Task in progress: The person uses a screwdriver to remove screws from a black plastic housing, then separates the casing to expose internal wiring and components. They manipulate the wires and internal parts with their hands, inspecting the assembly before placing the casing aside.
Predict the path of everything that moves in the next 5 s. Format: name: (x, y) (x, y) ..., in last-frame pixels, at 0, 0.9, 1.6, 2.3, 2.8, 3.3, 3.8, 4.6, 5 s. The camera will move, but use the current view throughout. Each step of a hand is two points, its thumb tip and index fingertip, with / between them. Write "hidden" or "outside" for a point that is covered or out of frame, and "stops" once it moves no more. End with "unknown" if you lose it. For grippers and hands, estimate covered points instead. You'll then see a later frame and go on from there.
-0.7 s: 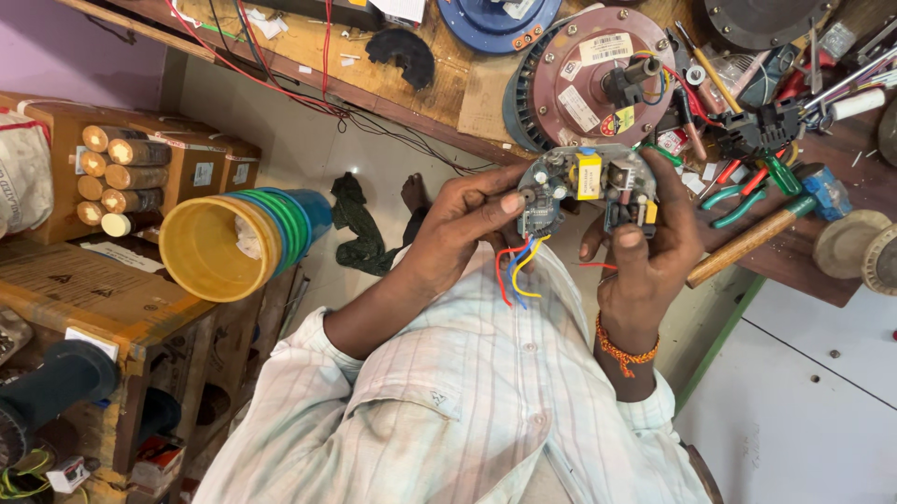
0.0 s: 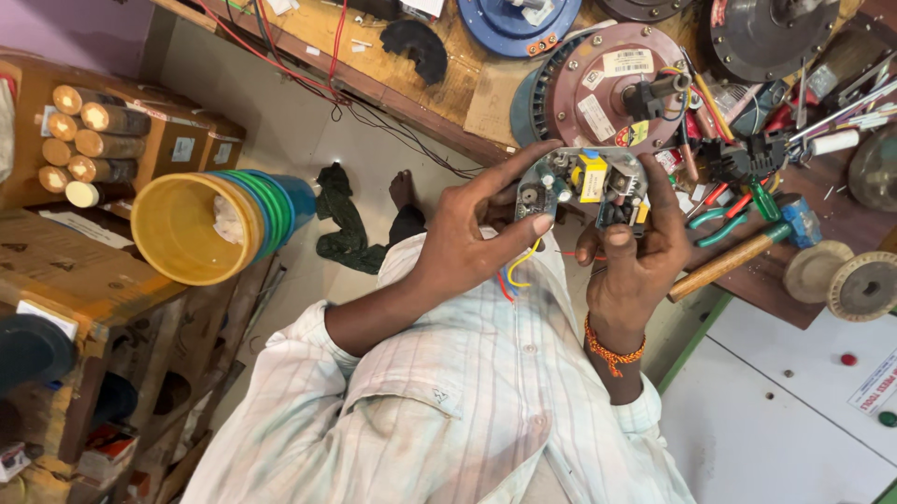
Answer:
circuit board assembly with colored wires: (584, 186) (576, 186) (576, 175) (577, 173) (579, 183) (580, 191) (551, 158) (601, 159) (697, 195)
left hand: (545, 226)/(548, 146) (532, 215)/(542, 150) (527, 202)/(542, 142) (521, 198)/(541, 133) (522, 207)/(547, 143) (521, 218)/(547, 159) (499, 183)/(522, 130) (557, 198)/(564, 132) (653, 231)/(657, 170)
right hand: (617, 227)/(646, 161) (608, 227)/(640, 160) (623, 207)/(629, 146) (608, 208)/(652, 144) (604, 225)/(657, 159) (608, 231)/(642, 172) (576, 188)/(593, 131) (633, 194)/(640, 145) (727, 230)/(735, 182)

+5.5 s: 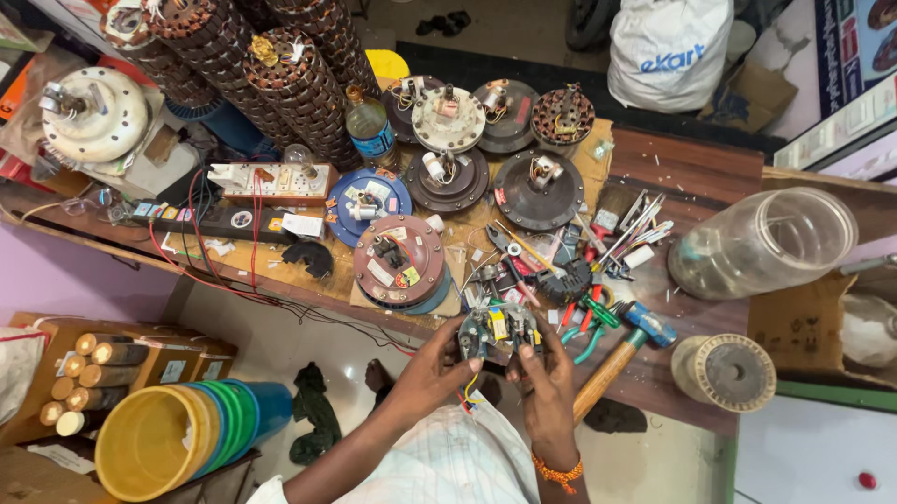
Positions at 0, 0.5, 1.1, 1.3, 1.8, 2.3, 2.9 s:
circuit board assembly with colored wires: (499, 330) (517, 362) outside outside outside outside outside
left hand: (479, 364)/(476, 321) (498, 396)/(489, 349) outside outside outside outside outside
right hand: (524, 346)/(528, 312) (543, 384)/(545, 346) outside outside outside outside outside

